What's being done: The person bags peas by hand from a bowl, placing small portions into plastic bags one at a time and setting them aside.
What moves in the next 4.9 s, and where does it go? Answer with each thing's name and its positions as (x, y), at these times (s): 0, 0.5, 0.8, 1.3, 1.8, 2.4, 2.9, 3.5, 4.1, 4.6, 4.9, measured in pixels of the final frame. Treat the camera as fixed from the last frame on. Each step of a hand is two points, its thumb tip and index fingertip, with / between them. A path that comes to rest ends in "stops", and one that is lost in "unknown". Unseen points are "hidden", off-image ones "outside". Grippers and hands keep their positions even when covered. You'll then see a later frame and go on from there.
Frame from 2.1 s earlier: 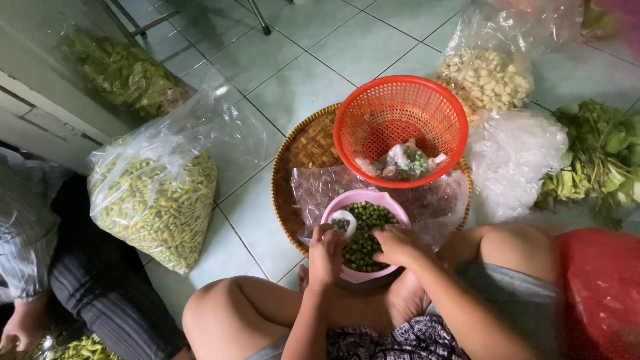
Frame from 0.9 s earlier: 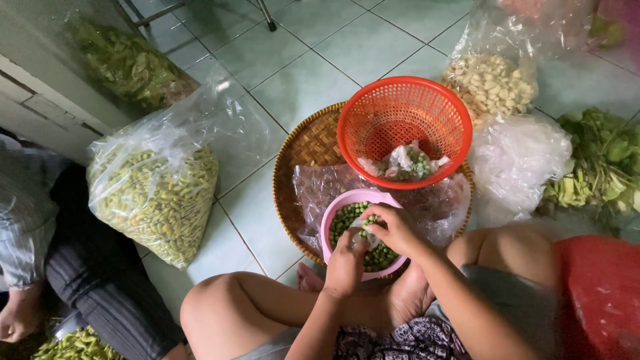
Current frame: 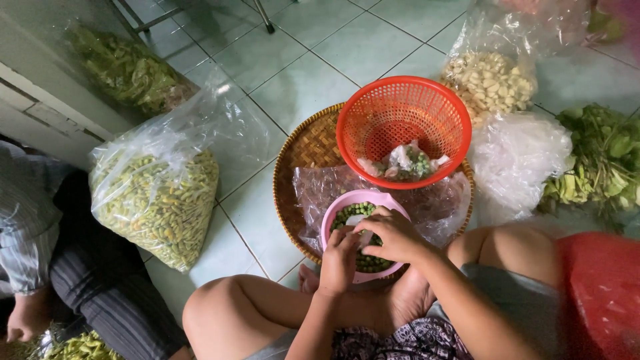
small clear plastic bag: (359, 230) (375, 249) (383, 254) (365, 209) (384, 236) (280, 213) (266, 233) (301, 231) stops
small clear plastic bag: hidden hidden hidden hidden hidden (432, 233) (428, 183) (342, 198) (347, 218) (357, 223) (357, 227)
left hand: (357, 240)/(361, 238) (381, 272)/(383, 275) (365, 292)/(369, 296) (361, 257)/(365, 257) (355, 273)/(354, 282) (311, 219)/(304, 216) (272, 233)/(274, 227) (362, 246)/(362, 250) (357, 249)/(357, 237) (352, 248)/(349, 232) (356, 240)/(354, 243)
right hand: (368, 249)/(360, 236) (383, 230)/(376, 224) (444, 199)/(435, 197) (399, 201)/(393, 186) (499, 159)/(486, 167) (441, 233)/(437, 229) (444, 192)/(442, 178) (368, 232)/(363, 215) (369, 228)/(369, 220) (367, 230)/(378, 226) (368, 233)/(365, 228)

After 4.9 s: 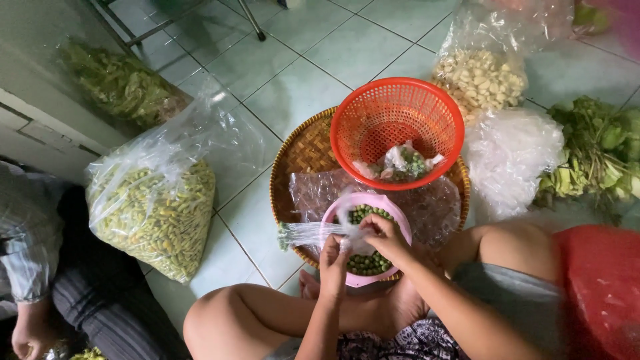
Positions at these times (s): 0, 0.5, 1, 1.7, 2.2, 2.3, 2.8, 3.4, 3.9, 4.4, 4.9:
small clear plastic bag: (351, 231) (343, 234) (357, 245) (332, 237) (343, 246) (342, 244) (353, 246) (337, 249) (349, 234) (357, 234) (355, 237)
handful of green peas: hidden hidden hidden hidden hidden hidden (379, 226) (360, 239) (358, 239) (358, 238) hidden
left hand: (351, 244)/(348, 247) (327, 242)/(329, 243) (350, 254)/(345, 249) (324, 238)/(321, 236) (333, 254)/(332, 252) (331, 255)/(332, 248) (356, 260)/(352, 252) (360, 262)/(363, 258) (356, 253)/(357, 252) (358, 254)/(356, 248) (356, 251)/(356, 247)
right hand: (363, 236)/(360, 231) (351, 244)/(340, 246) (356, 236)/(351, 230) (356, 254)/(352, 234) (360, 257)/(360, 251) (360, 242)/(362, 241) (372, 204)/(370, 216) (362, 218)/(354, 231) (360, 222)/(354, 234) (371, 217)/(365, 229) (353, 225)/(346, 239)

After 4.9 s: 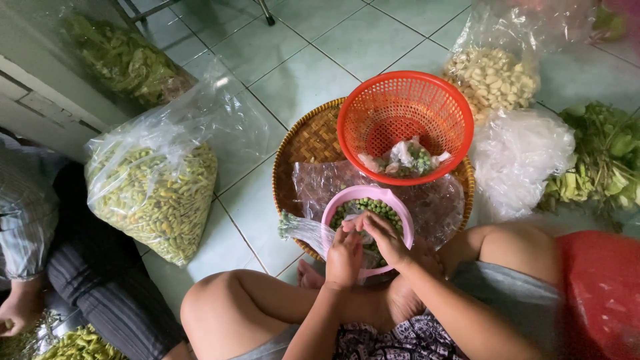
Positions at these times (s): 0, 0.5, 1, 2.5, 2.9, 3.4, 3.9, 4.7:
small clear plastic bag: (359, 230) (354, 226) (344, 225) (358, 243) (360, 236) (369, 238) (365, 220) (321, 228)
left hand: (359, 244)/(359, 239) (356, 242)/(358, 233) (334, 226)/(333, 221) (362, 243)/(364, 240) (353, 244)/(356, 242) (355, 243)/(362, 223) (345, 208)/(345, 211) (317, 221)/(307, 202)
right hand: (361, 217)/(353, 231) (355, 225)/(344, 222) (380, 251)/(366, 240) (355, 222)/(352, 216) (380, 226)/(372, 217) (362, 222)/(369, 219) (476, 189)/(487, 187) (573, 163)/(565, 164)

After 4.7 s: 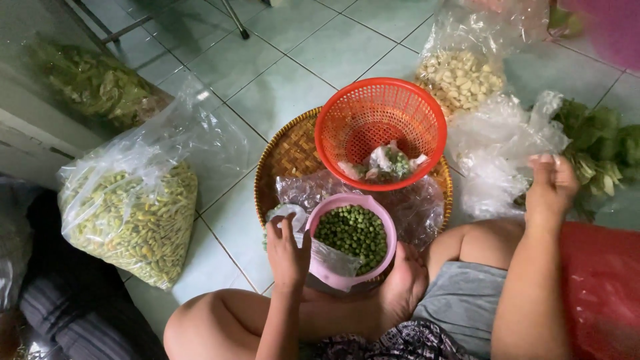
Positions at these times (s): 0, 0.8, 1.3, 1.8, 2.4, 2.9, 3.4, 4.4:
small clear plastic bag: (305, 240) (299, 225) stops
bundle of clear plastic bags: (503, 155) (494, 163) (441, 181) (484, 170) (493, 169) (493, 169) (493, 169) (490, 176)
small clear plastic bag: hidden hidden hidden hidden hidden (364, 206) (379, 223) (318, 205)
left hand: (305, 230)/(293, 212) (423, 229)/(416, 216) (442, 205)/(430, 187) (381, 221)/(373, 201) (371, 225)/(370, 205) (356, 231)/(360, 212) (372, 234)/(350, 220) (327, 219)/(328, 225)
right hand: (547, 156)/(540, 157) (527, 181)/(535, 161) (495, 191)/(491, 171) (561, 182)/(604, 162) (461, 190)/(477, 162) (388, 220)/(386, 215) (421, 201)/(419, 189) (445, 190)/(472, 167)

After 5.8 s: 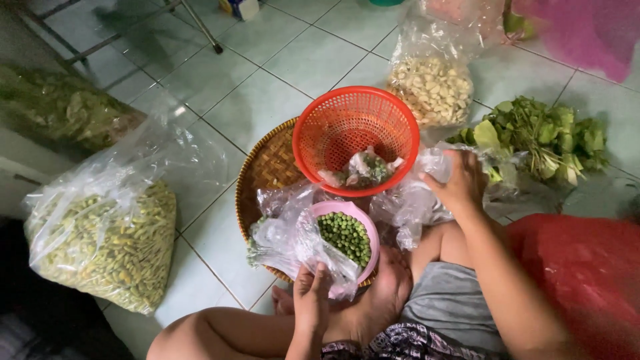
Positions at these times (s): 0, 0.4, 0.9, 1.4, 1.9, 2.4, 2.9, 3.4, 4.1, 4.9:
bundle of clear plastic bags: (440, 190) (425, 190) stops
small clear plastic bag: (312, 243) (300, 221) (305, 269) (294, 245) (316, 246) (313, 247) (315, 248) (313, 245) (318, 252) (316, 254)
left hand: (322, 265)/(322, 272) (311, 267)/(315, 259) (325, 265)/(319, 264) (222, 264)/(220, 253) (331, 270)/(320, 258) (307, 268)/(311, 258) (319, 269)/(311, 268) (316, 270)/(312, 259) (310, 272)/(306, 257) (314, 265)/(308, 248)
right hand: (423, 176)/(445, 155) (395, 203)/(394, 193) (340, 290)/(325, 247) (344, 227)/(346, 230) (327, 268)/(336, 270) (322, 264)/(336, 264) (325, 250)/(327, 245) (324, 248)/(330, 246) (332, 258)/(334, 255) (329, 253)/(319, 249)

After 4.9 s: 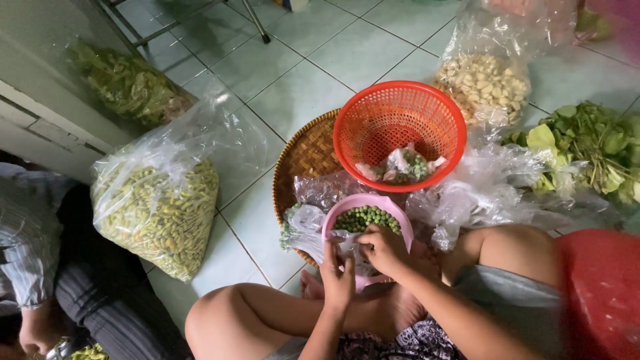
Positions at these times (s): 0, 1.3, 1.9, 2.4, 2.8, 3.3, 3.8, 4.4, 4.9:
small clear plastic bag: (349, 246) (345, 246) (353, 249) (355, 250) (358, 261) (360, 263) (356, 251) (357, 249) (354, 246)
handful of green peas: hidden hidden (376, 234) (367, 231) (355, 249) hidden hidden hidden hidden
left hand: (347, 255)/(343, 238) (343, 267)/(352, 251) (351, 267)/(354, 257) (358, 269)/(366, 256) (361, 261)/(359, 263) (356, 262)/(356, 254) (356, 265)/(353, 262) (351, 260)/(347, 258) (350, 255)/(345, 249)
right hand: (362, 247)/(352, 241) (358, 257)/(360, 237) (366, 219)/(362, 225) (364, 218)/(360, 219) (350, 234)/(344, 240) (349, 243)/(334, 245) (377, 242)/(366, 232) (380, 257)/(372, 242) (379, 229)/(376, 225)

